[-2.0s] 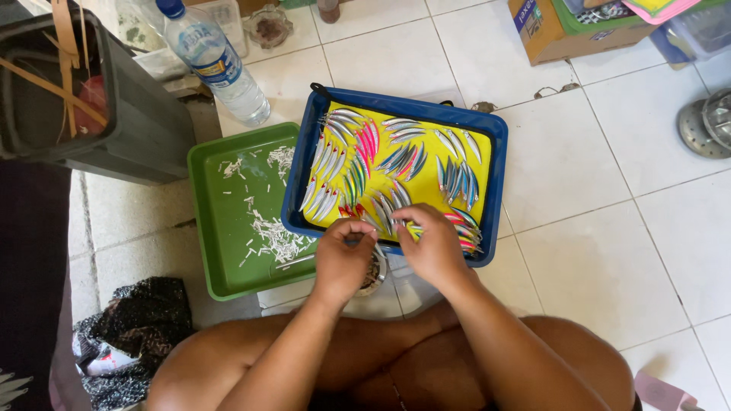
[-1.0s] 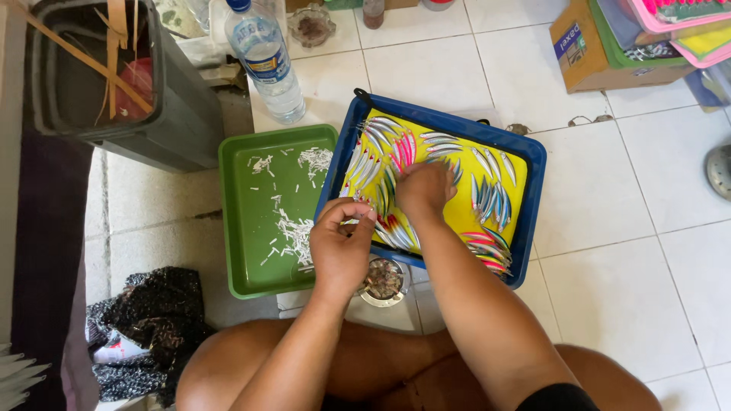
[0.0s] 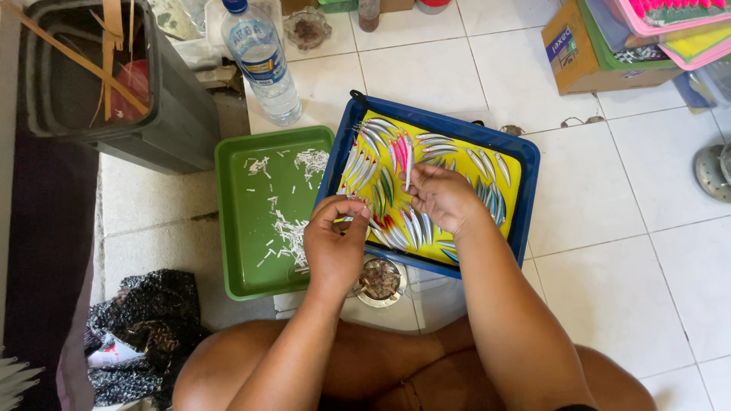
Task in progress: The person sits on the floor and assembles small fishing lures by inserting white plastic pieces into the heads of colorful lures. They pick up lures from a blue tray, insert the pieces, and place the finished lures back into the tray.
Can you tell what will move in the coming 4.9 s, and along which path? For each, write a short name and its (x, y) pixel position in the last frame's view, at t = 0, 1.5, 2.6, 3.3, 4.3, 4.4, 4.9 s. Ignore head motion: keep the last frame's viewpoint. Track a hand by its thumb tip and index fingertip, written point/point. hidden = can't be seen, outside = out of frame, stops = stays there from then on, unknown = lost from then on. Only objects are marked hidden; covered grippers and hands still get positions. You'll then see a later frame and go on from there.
white and blue lure with pink head: hidden (374, 221) hidden (405, 286) (413, 273) stops
pink and white lure: (408, 162) (403, 193) (396, 174) (400, 180) stops
left hand: (365, 211)/(364, 208) (362, 207)/(361, 205) (346, 199)/(345, 194) (421, 252)/(419, 247) (427, 256)/(425, 251) (427, 254)/(427, 250) (430, 249)/(429, 243)
right hand: (411, 170)/(405, 170) (409, 196)/(401, 194) (401, 181)/(400, 177) (420, 260)/(417, 250) (429, 258)/(424, 255) (431, 254)/(427, 251) (438, 248)/(435, 242)

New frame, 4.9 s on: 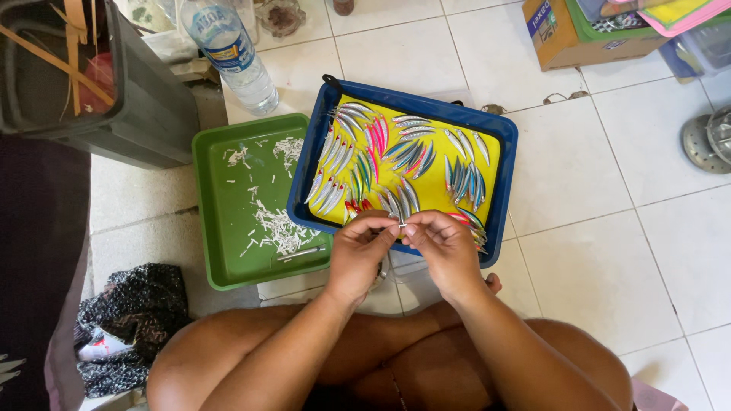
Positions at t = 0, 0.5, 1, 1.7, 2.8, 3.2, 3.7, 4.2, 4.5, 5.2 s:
white and blue lure with pink head: (383, 258) (385, 254) (383, 258) (384, 264) (383, 254) (383, 254) (384, 256) (383, 255) (383, 254) (370, 249)
left hand: (400, 229)/(398, 223) (391, 223)/(394, 220) (396, 228)/(392, 221) (403, 247)/(400, 240) (393, 229)/(393, 224) (394, 228)/(392, 223) (391, 228)/(392, 223) (389, 229)/(390, 224) (390, 229)/(391, 224) (386, 229)/(382, 222)
right hand: (407, 228)/(404, 223) (401, 233)/(394, 231) (399, 234)/(399, 227) (413, 230)/(402, 239) (398, 226)/(388, 223) (396, 226)/(387, 223) (399, 227)/(386, 222) (398, 226)/(386, 223) (398, 227)/(386, 225) (397, 229)/(393, 230)

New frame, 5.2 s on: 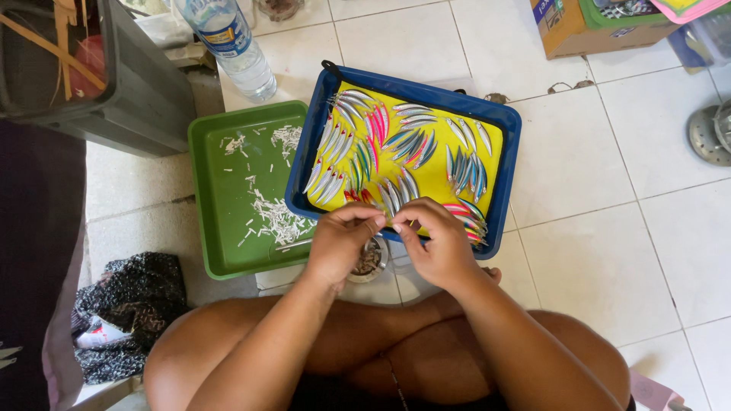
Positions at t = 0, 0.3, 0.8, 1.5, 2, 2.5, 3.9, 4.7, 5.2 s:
white and blue lure with pink head: (369, 241) (363, 233) (351, 217) (364, 222) (364, 206) hidden (382, 252) (383, 233) (383, 231)
left hand: (386, 220)/(382, 214) (337, 188)/(334, 183) (352, 206)/(352, 202) (367, 211)/(367, 207) (369, 211)/(366, 206) (367, 207)/(366, 202) (398, 237)/(397, 229) (387, 216)/(388, 210) (386, 220)/(384, 210)
right hand: (397, 221)/(393, 221) (373, 260)/(373, 261) (372, 274)/(356, 269) (383, 257)/(363, 256) (376, 248)/(368, 246) (363, 278)/(360, 268) (399, 227)/(397, 230) (390, 220)/(394, 210) (395, 217)/(396, 211)

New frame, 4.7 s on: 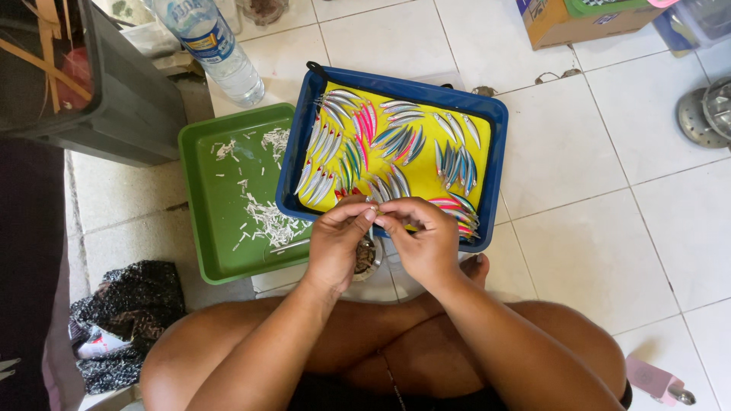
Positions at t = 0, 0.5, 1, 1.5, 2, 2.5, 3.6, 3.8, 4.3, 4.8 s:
white and blue lure with pink head: (371, 228) (371, 226) (368, 218) (365, 209) (365, 208) (366, 208) (362, 209) (360, 208) (362, 210) (366, 209)
left hand: (375, 212)/(376, 205) (374, 216)/(372, 206) (375, 213)/(373, 201) (362, 209)/(354, 186) (368, 210)/(359, 195) (369, 212)/(361, 197) (363, 209)/(355, 194) (360, 209)/(353, 193) (364, 211)/(357, 197) (369, 212)/(365, 196)

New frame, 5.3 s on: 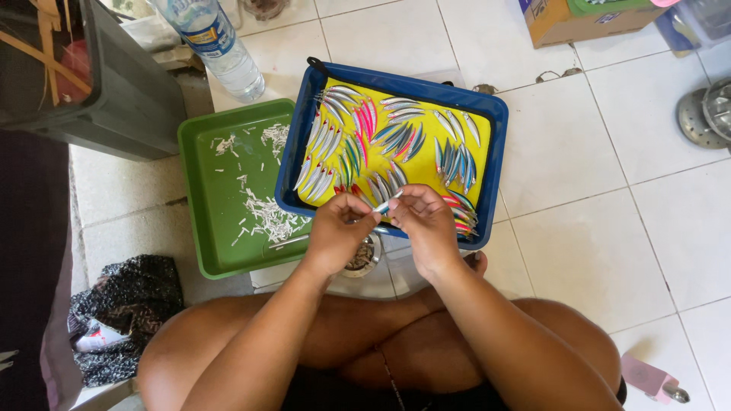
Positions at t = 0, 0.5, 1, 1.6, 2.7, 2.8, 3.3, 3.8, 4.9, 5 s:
white and blue lure with pink head: (385, 204) (439, 139) (405, 139) stops
small white plastic piece: hidden hidden hidden hidden (385, 202) (391, 206) (399, 218) (396, 225) hidden hidden
left hand: (380, 217)/(369, 211) (361, 202)/(356, 196) (252, 175)/(247, 168) (280, 227)/(274, 227) (375, 200)/(386, 196) (385, 203)/(396, 196) (396, 217)/(401, 218) (398, 228)/(401, 225) (389, 215)/(391, 211) (388, 216)/(391, 212)
right hand: (391, 202)/(398, 193) (450, 132)/(455, 128) (415, 133)/(425, 123) (468, 194)/(466, 180) (396, 216)/(394, 201) (395, 216)/(395, 203) (403, 225)/(398, 219) (403, 224)/(399, 219) (398, 214)/(385, 212) (398, 214)/(386, 212)

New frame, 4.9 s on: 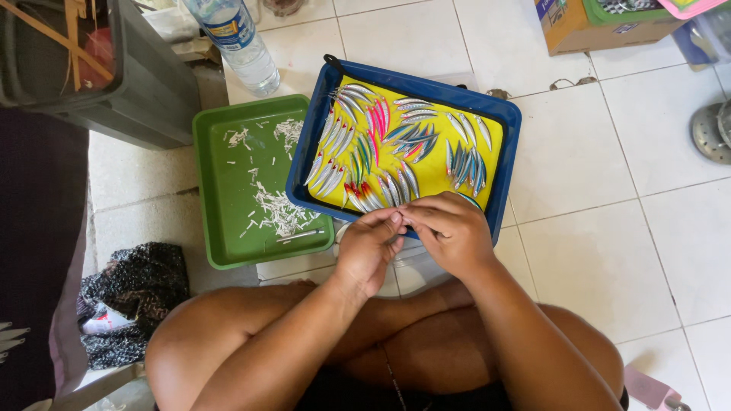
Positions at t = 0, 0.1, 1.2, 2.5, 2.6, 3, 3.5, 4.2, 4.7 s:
left hand: (400, 215)/(402, 211) (399, 215)/(403, 211) (282, 154)/(279, 147) (305, 160)/(306, 153) (306, 160)/(306, 153) (310, 162)/(310, 155) (311, 162)/(310, 157) (316, 164)/(316, 158) (327, 168)/(327, 161)
right hand: (411, 213)/(398, 210) (411, 213)/(399, 210) (375, 260)/(382, 266) (384, 211)/(385, 202) (377, 211)/(378, 202) (379, 208)/(381, 201) (390, 200)/(385, 191) (383, 206)/(387, 203) (464, 180)/(472, 168)

